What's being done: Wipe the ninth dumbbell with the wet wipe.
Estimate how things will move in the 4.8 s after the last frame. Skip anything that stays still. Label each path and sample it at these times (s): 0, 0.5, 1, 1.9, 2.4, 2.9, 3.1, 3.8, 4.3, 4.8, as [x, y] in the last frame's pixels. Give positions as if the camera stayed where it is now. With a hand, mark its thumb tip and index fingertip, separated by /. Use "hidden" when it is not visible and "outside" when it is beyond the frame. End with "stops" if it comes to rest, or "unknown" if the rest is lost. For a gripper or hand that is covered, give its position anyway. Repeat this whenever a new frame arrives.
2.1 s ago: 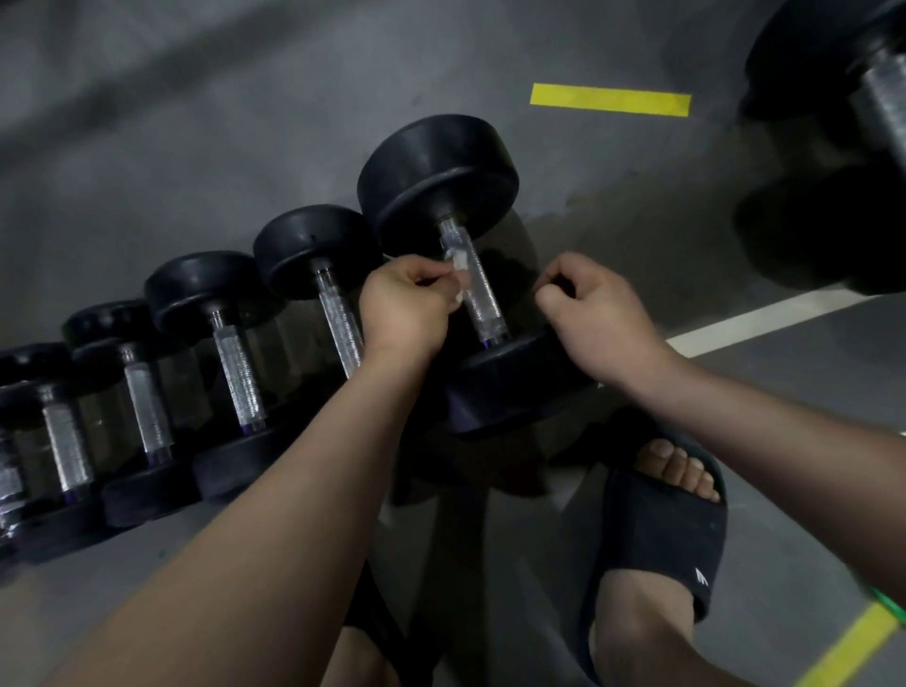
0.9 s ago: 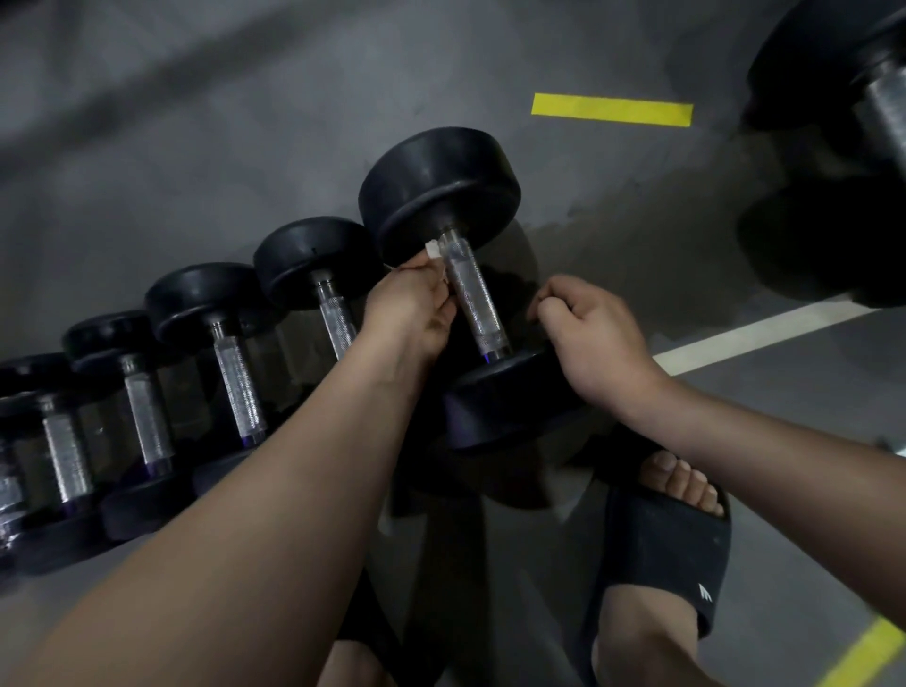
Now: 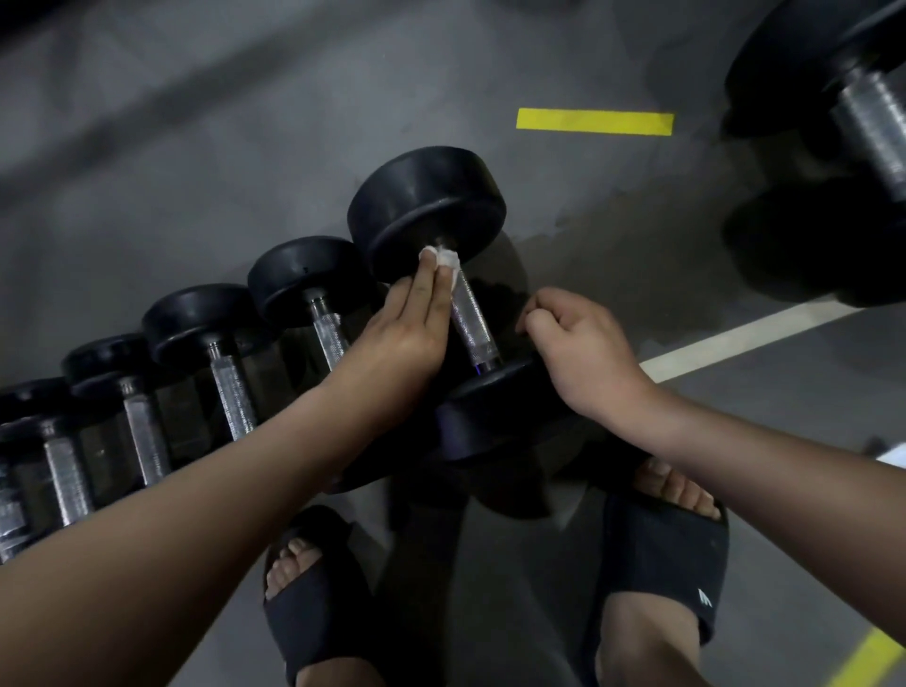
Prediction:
small crumpled white wet wipe: [443, 259] [457, 258] [454, 260] [444, 319] [461, 317] [444, 294] [444, 289] [487, 358] [450, 323] [440, 286]
left hand: [417, 335]/[437, 263] [430, 319]/[456, 245] [444, 314]/[460, 247] [448, 298]/[443, 298] [463, 292]/[448, 303] [445, 302]/[449, 267] [434, 287]/[444, 271] [487, 356]/[486, 352] [440, 336]/[450, 321] [435, 288]/[444, 284]
right hand: [538, 313]/[527, 331] [538, 314]/[527, 331] [538, 314]/[527, 331] [535, 311]/[520, 329] [543, 324]/[532, 345] stops

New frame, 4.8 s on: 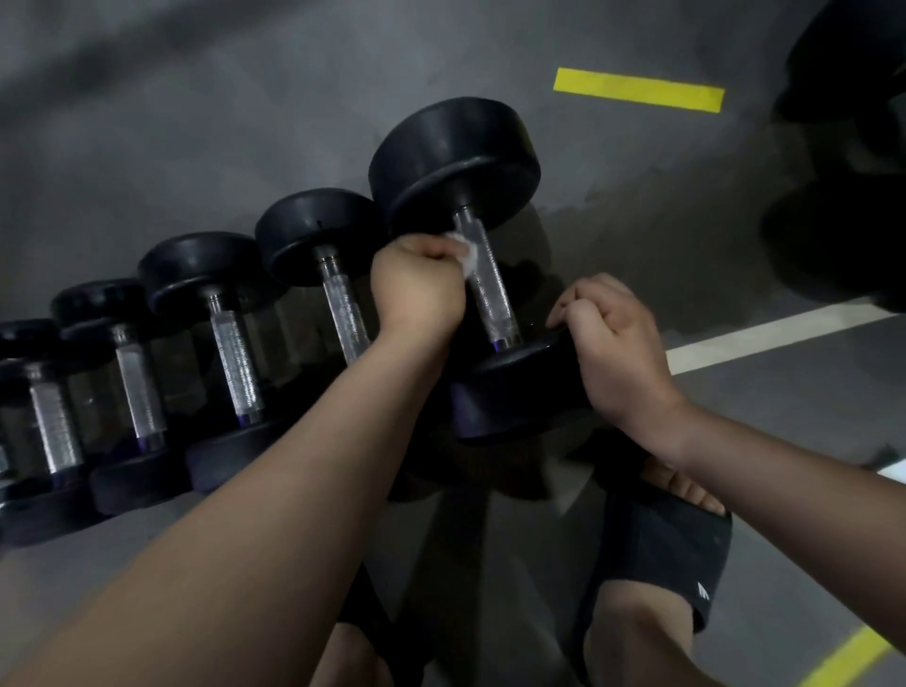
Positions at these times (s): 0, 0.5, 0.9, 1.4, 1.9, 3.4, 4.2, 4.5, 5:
small crumpled white wet wipe: [463, 254] [487, 244] [470, 241] [488, 225] [485, 235] [491, 294] [523, 301] [527, 324] [505, 303]
left hand: [457, 256]/[468, 252] [471, 247]/[468, 231] [439, 267]/[443, 263] [491, 334]/[462, 363] [475, 343]/[450, 367] [473, 347]/[450, 368] stops
right hand: [574, 306]/[557, 329] [539, 272]/[531, 260] [477, 250]/[494, 244] [480, 235]/[488, 226] [494, 251]/[484, 243] [486, 299]/[519, 294] [541, 313]/[534, 283] [532, 322]/[517, 318] [500, 313]/[513, 302]

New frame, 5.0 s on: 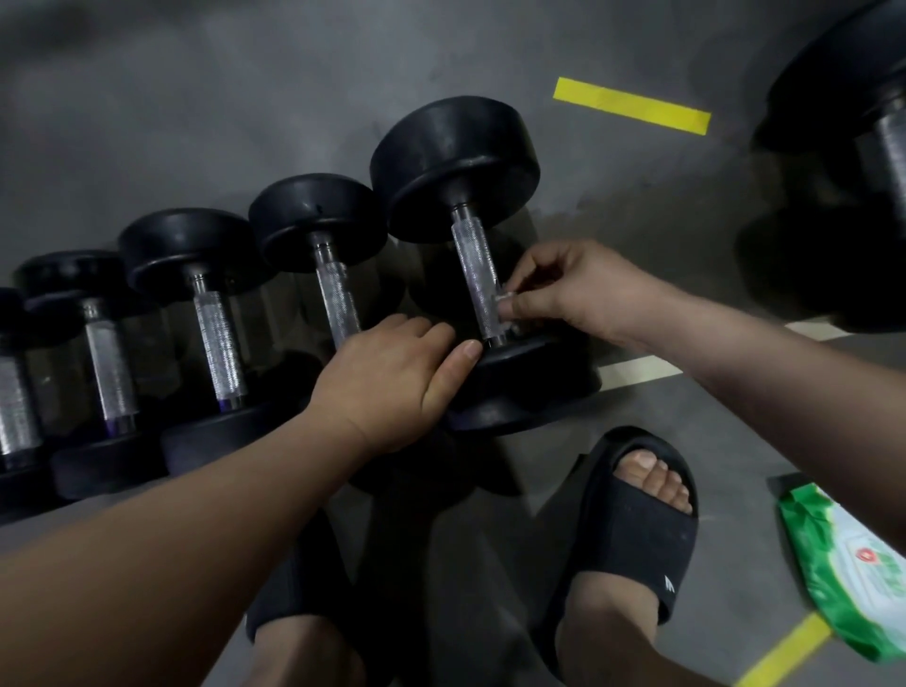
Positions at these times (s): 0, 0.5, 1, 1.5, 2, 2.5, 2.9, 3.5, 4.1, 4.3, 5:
small crumpled white wet wipe: [503, 302] [504, 306] [482, 284] [461, 221] [475, 225] [488, 229] [474, 240] [496, 238] [488, 235] [472, 209] [507, 322]
right hand: [497, 311]/[510, 301] [493, 297]/[495, 288] [489, 301]/[480, 286] [468, 217]/[477, 224] [470, 226]/[467, 234] [491, 236]/[498, 224] [500, 244]/[502, 232] [496, 225]/[501, 232] [491, 236]/[484, 231] [488, 225]/[468, 226] [527, 325]/[515, 322]

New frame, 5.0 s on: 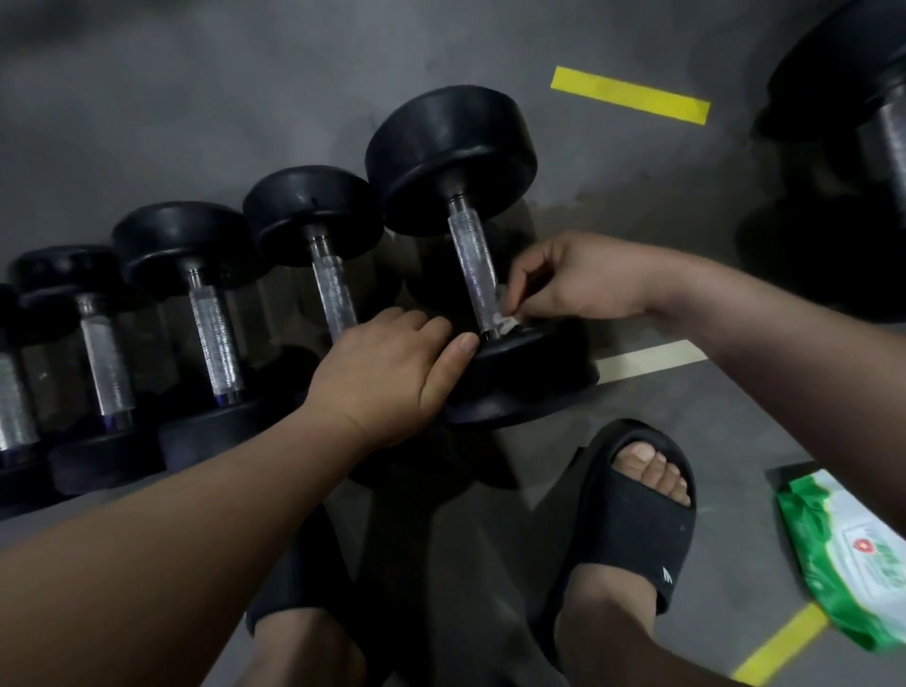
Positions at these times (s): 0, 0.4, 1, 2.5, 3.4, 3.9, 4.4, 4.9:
small crumpled white wet wipe: [504, 314] [493, 329] [512, 310] [520, 318] [503, 317] [489, 315] [495, 327] [474, 321]
left hand: [470, 333]/[436, 356] [469, 334]/[435, 357] [469, 333]/[432, 358] [508, 316]/[491, 323] [501, 329]/[484, 328] [472, 313]/[467, 307] [477, 325]/[513, 312] [468, 311]/[458, 311]
right hand: [524, 318]/[512, 314] [508, 327]/[503, 317] [529, 319]/[520, 316] [531, 320]/[520, 313] [548, 320]/[519, 320] [551, 313]/[522, 315] stops

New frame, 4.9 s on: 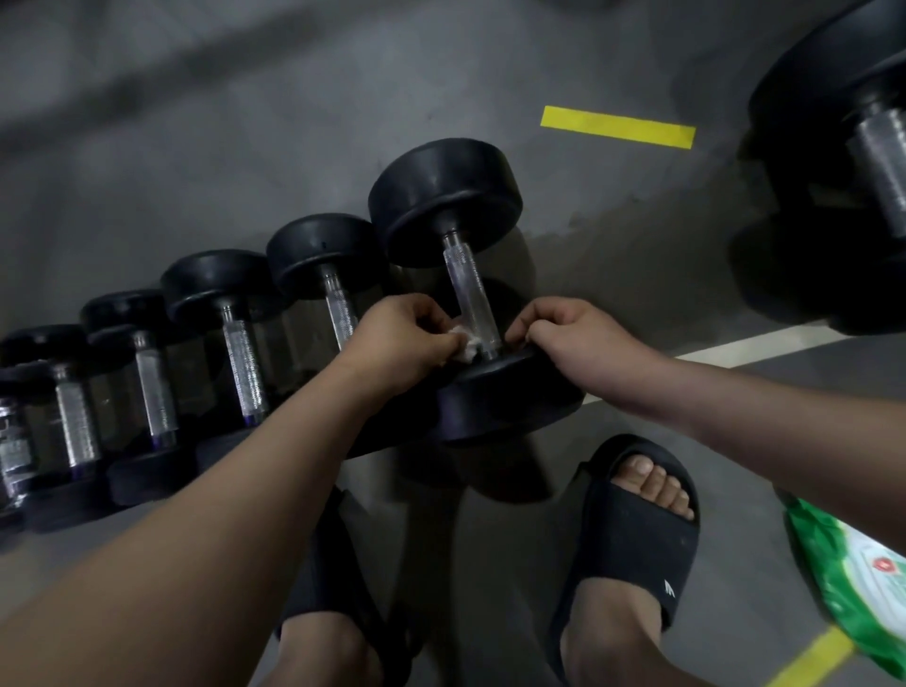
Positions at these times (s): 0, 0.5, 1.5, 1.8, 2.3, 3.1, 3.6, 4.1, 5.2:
small crumpled white wet wipe: [466, 344] [484, 338] [449, 239] [434, 254] [459, 238] [456, 298] [484, 315] [491, 281] [461, 236]
left hand: [460, 335]/[451, 335] [492, 330]/[470, 333] [465, 234]/[453, 238] [443, 273]/[453, 253] [464, 232]/[464, 244] [472, 316]/[469, 302] [484, 326]/[462, 309] [434, 331]/[432, 328] [432, 349]/[422, 360]
right hand: [534, 331]/[511, 340] [531, 326]/[512, 340] [530, 325]/[513, 342] [530, 325]/[513, 343] [532, 324]/[513, 343] [543, 321]/[522, 333] [494, 324]/[481, 297] [493, 279]/[497, 271] [449, 227]/[468, 237]

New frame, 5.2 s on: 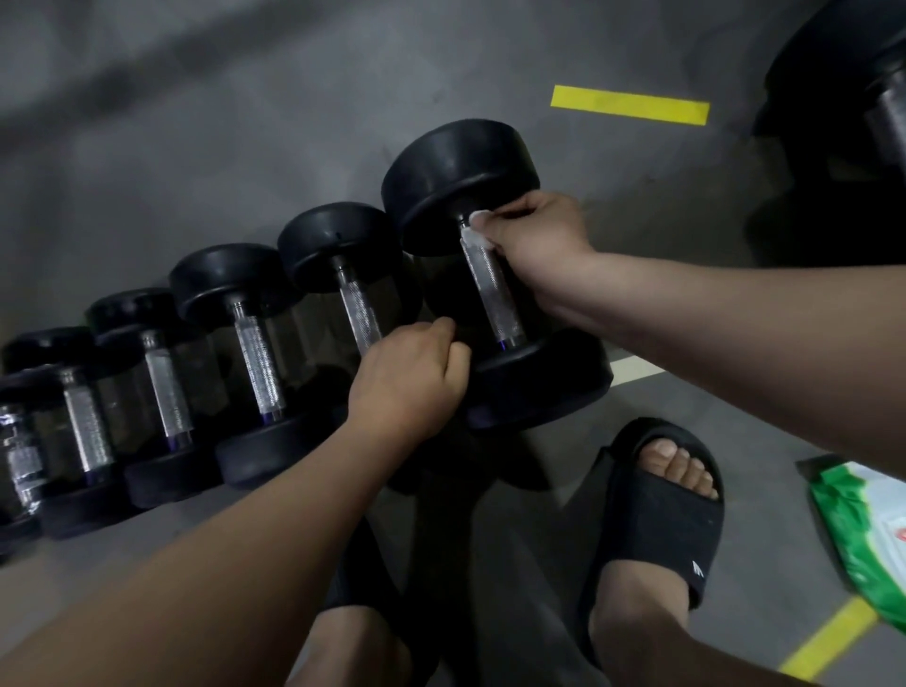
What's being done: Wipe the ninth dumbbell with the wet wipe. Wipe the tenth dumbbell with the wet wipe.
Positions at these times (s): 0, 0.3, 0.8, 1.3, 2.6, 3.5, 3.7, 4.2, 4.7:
small crumpled white wet wipe: [480, 222] [482, 228] [507, 328] [514, 319] [466, 244] [504, 321] [598, 287] [895, 221] outside
left hand: [456, 338]/[444, 351] [457, 339]/[449, 346] [457, 337]/[443, 349] [457, 337]/[442, 354] [457, 337]/[442, 352] [455, 338]/[441, 357] [464, 336]/[457, 333] [857, 209]/[861, 177] [888, 148]/outside
right hand: [468, 213]/[487, 223] [479, 211]/[492, 231] [486, 316]/[519, 303] [513, 342]/[530, 319] [469, 242]/[485, 244] [515, 315]/[509, 313] [601, 279]/[598, 279] outside/[905, 211] outside

